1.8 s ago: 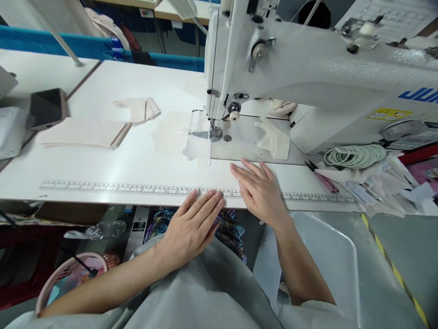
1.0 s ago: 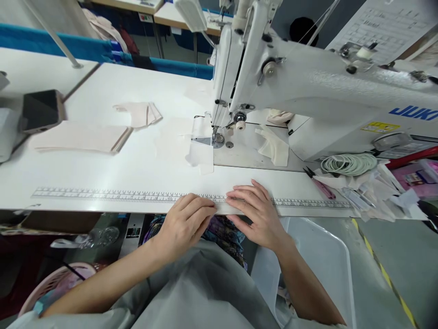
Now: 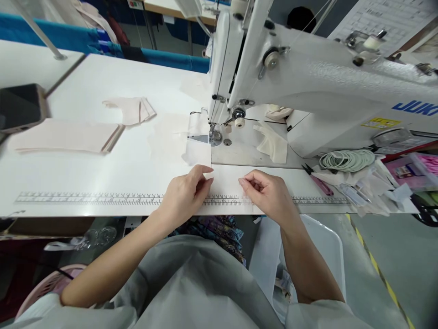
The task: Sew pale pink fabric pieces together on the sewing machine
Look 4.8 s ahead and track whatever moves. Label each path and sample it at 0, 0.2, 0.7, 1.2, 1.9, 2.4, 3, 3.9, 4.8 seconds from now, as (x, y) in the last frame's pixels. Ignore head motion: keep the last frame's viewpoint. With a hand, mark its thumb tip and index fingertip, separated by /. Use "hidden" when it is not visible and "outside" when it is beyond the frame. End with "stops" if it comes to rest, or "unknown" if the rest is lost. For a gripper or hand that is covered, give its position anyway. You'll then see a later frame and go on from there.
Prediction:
sheer pale pink fabric piece: (226, 190) (235, 194) (248, 190) (233, 189) (228, 185) (228, 184) (228, 183) (197, 189) (147, 182)
left hand: (208, 179)/(210, 171) (221, 192)/(225, 176) (241, 201)/(242, 192) (239, 229)/(242, 206) (231, 223)/(232, 197) (229, 222)/(230, 197) (232, 224)/(232, 197) (188, 218)/(191, 195) (132, 205)/(138, 184)
right hand: (241, 181)/(246, 190) (246, 180)/(253, 191) (261, 188)/(252, 188) (244, 186)/(235, 176) (239, 183)/(226, 173) (242, 181)/(228, 170) (237, 183)/(226, 169) (221, 205)/(208, 198) (176, 202)/(160, 194)

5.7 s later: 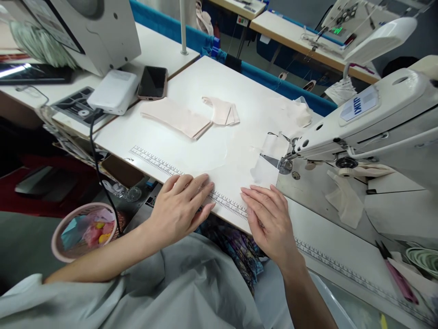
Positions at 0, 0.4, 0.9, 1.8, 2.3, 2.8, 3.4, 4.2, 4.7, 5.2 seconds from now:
sheer pale pink fabric piece: (226, 183) (221, 176) (212, 175) (205, 161) (210, 164) (215, 161) (210, 166) (215, 167) (219, 164) (219, 170)
left hand: (210, 203)/(215, 185) (207, 207)/(216, 190) (185, 197)/(193, 179) (186, 187)/(193, 170) (192, 192)/(200, 175) (207, 191)/(213, 171) (200, 203)/(210, 184) (201, 202)/(211, 184) (205, 204)/(214, 178) (199, 186)/(199, 188)
right hand: (251, 208)/(237, 195) (230, 206)/(218, 188) (231, 202)/(218, 189) (229, 161)/(216, 152) (226, 163)/(214, 152) (229, 162)/(216, 152) (221, 167)/(208, 155) (230, 160)/(218, 147) (239, 157)/(225, 144) (241, 154)/(228, 143)

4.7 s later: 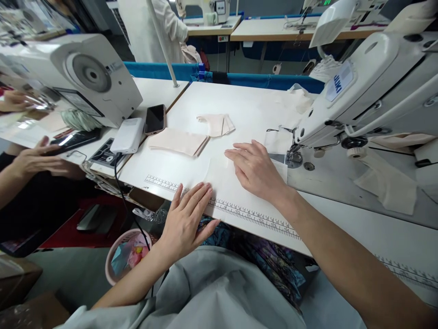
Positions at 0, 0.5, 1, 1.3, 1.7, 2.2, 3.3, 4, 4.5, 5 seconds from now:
sheer pale pink fabric piece: (220, 175) (219, 181) (214, 171) (198, 174) (197, 180) (197, 184) (188, 180) (209, 181) (302, 225) outside
left hand: (215, 216)/(217, 190) (202, 200)/(204, 202) (209, 160)/(210, 159) (181, 161)/(183, 153) (185, 164)/(190, 157) (190, 195)/(195, 180) (210, 208)/(220, 194) (212, 178)/(205, 176) (300, 227)/(292, 218) (304, 243)/(305, 233)
right hand: (237, 164)/(221, 155) (238, 161)/(224, 153) (231, 171)/(217, 170) (224, 179)/(211, 176) (221, 193)/(208, 194) (222, 190)/(210, 193) (271, 151)/(249, 157) (275, 219)/(252, 209) (323, 232)/(307, 227) outside

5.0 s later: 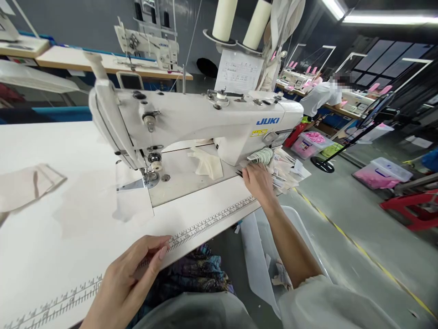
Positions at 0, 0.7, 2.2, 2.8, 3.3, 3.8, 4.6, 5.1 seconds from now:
sheer pale pink fabric piece: hidden hidden (213, 164) (213, 165) (191, 213) (187, 214) (168, 228) (167, 231)
left hand: (165, 256)/(169, 242) (162, 257)/(171, 244) (207, 178)/(214, 173) (210, 173)/(211, 169) (183, 209)/(192, 197) (195, 253)/(197, 229) (168, 285)/(169, 253) (161, 286)/(163, 253)
right hand: (244, 169)/(243, 170) (246, 171)/(246, 171) (225, 159)/(220, 160) (231, 162)/(226, 163) (203, 216)/(195, 216) (201, 209)/(184, 206) (187, 224)/(169, 215) (190, 222)/(168, 216)

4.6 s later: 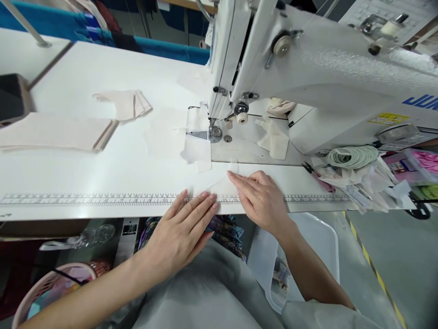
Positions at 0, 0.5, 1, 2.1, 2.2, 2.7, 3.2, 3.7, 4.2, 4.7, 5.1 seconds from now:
sheer pale pink fabric piece: (223, 185) (224, 187) (224, 186) (242, 189) (244, 187) (246, 184) (235, 191) (137, 168) (99, 176) (101, 175) (106, 180)
left hand: (213, 229)/(220, 205) (209, 227)/(217, 203) (209, 226)/(216, 203) (233, 243)/(247, 223) (230, 236)/(245, 216) (228, 229)/(241, 209) (219, 209)/(223, 190) (134, 162)/(143, 169) (94, 160)/(96, 168) (87, 160)/(102, 166) (82, 162)/(91, 165)
right hand: (240, 189)/(226, 174) (245, 189)/(230, 174) (247, 188)/(232, 175) (250, 180)/(253, 169) (253, 178)/(256, 169) (259, 180)/(259, 180) (246, 181)/(244, 179) (151, 164)/(147, 146) (95, 164)/(110, 167) (98, 161)/(113, 165) (108, 165)/(119, 170)

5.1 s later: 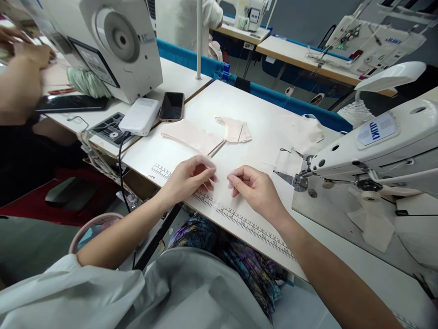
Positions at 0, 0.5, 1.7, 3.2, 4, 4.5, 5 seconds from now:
sheer pale pink fabric piece: (220, 186) (216, 183) (216, 184) (221, 185) (225, 177) (219, 177) (216, 183)
left hand: (218, 168)/(212, 169) (195, 179)/(210, 170) (216, 231)/(228, 209) (202, 220)/(215, 206) (221, 171)/(215, 166) (221, 171)/(215, 170) (210, 189)/(218, 180)
right hand: (229, 176)/(229, 182) (235, 183)/(226, 176) (233, 181)/(216, 170) (242, 181)/(225, 171) (277, 204)/(263, 196) (252, 221)/(233, 213) (246, 224)/(230, 217)

